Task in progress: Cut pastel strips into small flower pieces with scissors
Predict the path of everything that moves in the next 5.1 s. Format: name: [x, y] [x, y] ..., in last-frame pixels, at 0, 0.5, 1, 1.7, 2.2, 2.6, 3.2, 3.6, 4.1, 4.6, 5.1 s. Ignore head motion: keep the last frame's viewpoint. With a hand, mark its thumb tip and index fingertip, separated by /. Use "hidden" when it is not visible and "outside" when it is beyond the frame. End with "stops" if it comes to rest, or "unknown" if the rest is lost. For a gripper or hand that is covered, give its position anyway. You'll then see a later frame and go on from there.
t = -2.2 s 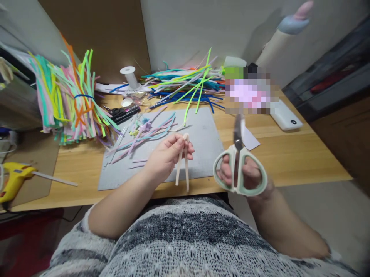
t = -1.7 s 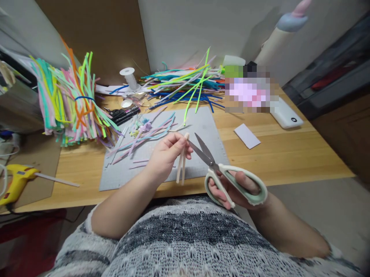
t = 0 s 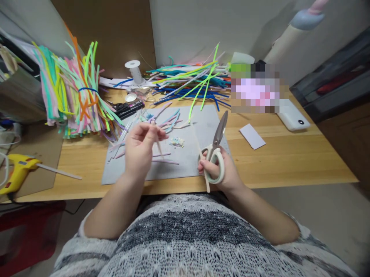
white-handled scissors: [214, 148] [189, 163] [213, 134] [209, 137] stops
cream pipe cleaner: [202, 162] [183, 172] [156, 186] [135, 182] [129, 180] [129, 182] [134, 178] [135, 178] [138, 183] [132, 183] [160, 175]
cream pipe cleaner piece: [158, 144] [159, 153] [149, 161] stops
left hand: [159, 129]/[159, 134] [166, 159]/[165, 143] [132, 187]/[132, 185] [112, 192]/[117, 190] [105, 194]/[102, 186] [108, 195]/[106, 181] [112, 192]/[110, 180] [111, 192]/[109, 180] [122, 187]/[120, 177] [153, 178]/[153, 178] [162, 175]/[160, 178]
right hand: [198, 160]/[205, 155] [182, 182]/[187, 171] [214, 142]/[217, 141] [145, 182]/[138, 184] [133, 181]/[128, 180] [133, 182]/[129, 181] [157, 178]/[157, 179] [159, 179]/[161, 181] [161, 177]/[160, 182] [160, 178]/[161, 181] [202, 145]/[201, 145]

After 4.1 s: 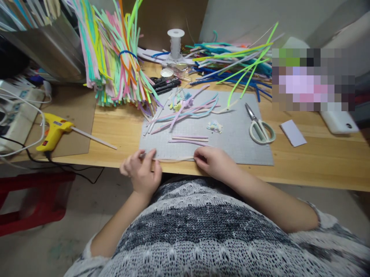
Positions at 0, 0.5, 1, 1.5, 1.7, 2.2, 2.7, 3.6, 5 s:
white-handled scissors: [258, 124] [258, 124] [258, 124] [259, 123] [300, 119] [301, 143] [312, 139] [294, 126] [268, 116]
cream pipe cleaner: [172, 160] [169, 159] [216, 152] [279, 134] [303, 121] [338, 115] [339, 116] [235, 128] [212, 132]
lilac pipe cleaner: [185, 106] [185, 106] [185, 106] [185, 106] [185, 106] hidden hidden hidden [212, 63]
left hand: [157, 161]/[155, 152] [189, 158]/[189, 157] [209, 154]/[206, 156] [252, 140]/[246, 143] [263, 129]/[260, 134] [286, 123]/[284, 129] [293, 126]/[292, 128] [220, 126]/[218, 130] [175, 102]/[172, 104]
right hand: [197, 158]/[195, 163] [196, 158]/[196, 162] [254, 129]/[250, 130] [256, 130]/[261, 131] [286, 128]/[280, 124] [282, 155]/[275, 153] [279, 148]/[282, 152] [277, 141]/[272, 134] [253, 132]/[256, 128]

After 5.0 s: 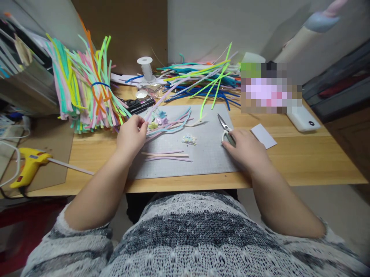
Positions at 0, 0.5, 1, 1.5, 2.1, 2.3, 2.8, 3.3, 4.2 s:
lilac pipe cleaner: [176, 86] [176, 88] [191, 105] [189, 91] [178, 95] [185, 95] [198, 138] [202, 99] hidden
pale pink pipe cleaner: [182, 126] [182, 126] [184, 125] [194, 114] [190, 111] [191, 111] [192, 140] [204, 96] hidden
left hand: [147, 124]/[145, 126] [142, 123]/[141, 123] [164, 132]/[163, 129] [162, 127]/[160, 127] [171, 124]/[178, 129] [175, 132]/[176, 140] [181, 145]/[175, 156] [176, 104]/[176, 111] [166, 96]/[165, 91]
right hand: [224, 142]/[228, 137] [223, 137]/[222, 134] [185, 126]/[186, 126] [200, 110]/[198, 113] [200, 108]/[194, 113] [201, 109]/[193, 106] [194, 141]/[192, 142] [234, 92]/[228, 96] [215, 91]/[217, 96]

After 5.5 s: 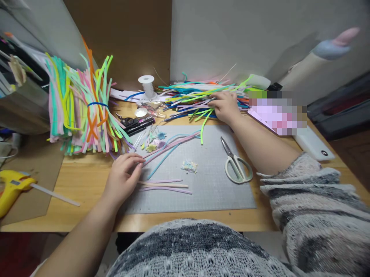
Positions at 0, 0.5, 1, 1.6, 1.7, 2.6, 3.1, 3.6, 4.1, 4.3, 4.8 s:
pale grey-white pipe cleaner: hidden [209, 91] [225, 70] [266, 33] [277, 24] [185, 184] [186, 183] [186, 183] [186, 185] [188, 185] [195, 188]
left hand: [141, 165]/[145, 163] [140, 165]/[144, 163] [143, 166]/[146, 164] [140, 164]/[142, 162] [139, 163]/[141, 161] [159, 196]/[166, 191] [159, 197]/[165, 187] [154, 179]/[154, 166] [160, 191]/[162, 184] [161, 195]/[160, 183] [161, 195]/[164, 190]
right hand: [214, 106]/[208, 107] [220, 96]/[212, 90] [236, 83]/[232, 73] unknown

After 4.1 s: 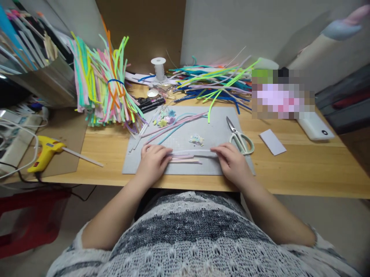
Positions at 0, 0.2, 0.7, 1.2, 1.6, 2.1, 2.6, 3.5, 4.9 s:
pale grey-white pipe cleaner: [194, 152] [195, 153] [201, 155] [199, 155] [199, 154] [203, 150] [204, 147] [173, 174] [166, 173]
left hand: [170, 156]/[172, 152] [171, 160]/[171, 151] [171, 159]/[174, 157] [173, 161]/[174, 159] [171, 159]/[173, 159] [172, 156]/[173, 156] [168, 163]/[163, 148] [122, 178]/[127, 173] [131, 187]/[128, 176]
right hand: [219, 154]/[210, 151] [223, 155]/[213, 152] [200, 153]/[200, 155] [201, 155]/[200, 157] [203, 154]/[201, 157] [206, 152]/[204, 155] [208, 154]/[203, 152] [161, 175]/[159, 178] [155, 176]/[153, 176]

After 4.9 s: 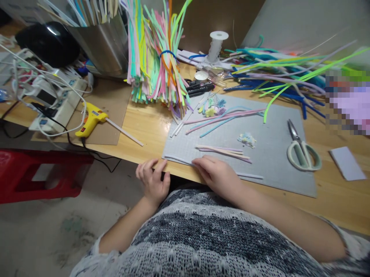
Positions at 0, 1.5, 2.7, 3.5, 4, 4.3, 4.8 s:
pale grey-white pipe cleaner: [209, 167] [213, 168] [213, 169] [276, 115] [336, 125] [281, 149] [271, 139]
left hand: [168, 172]/[166, 160] [174, 170]/[170, 155] [174, 170]/[169, 155] [269, 148]/[258, 148] [319, 137]/[315, 138] [290, 159]/[283, 160] [282, 138]/[272, 141]
right hand: [197, 167]/[192, 167] [203, 165]/[200, 168] [207, 166]/[206, 167] [263, 146]/[259, 146] [334, 137]/[324, 133] [289, 148]/[281, 146] [297, 149]/[304, 150]

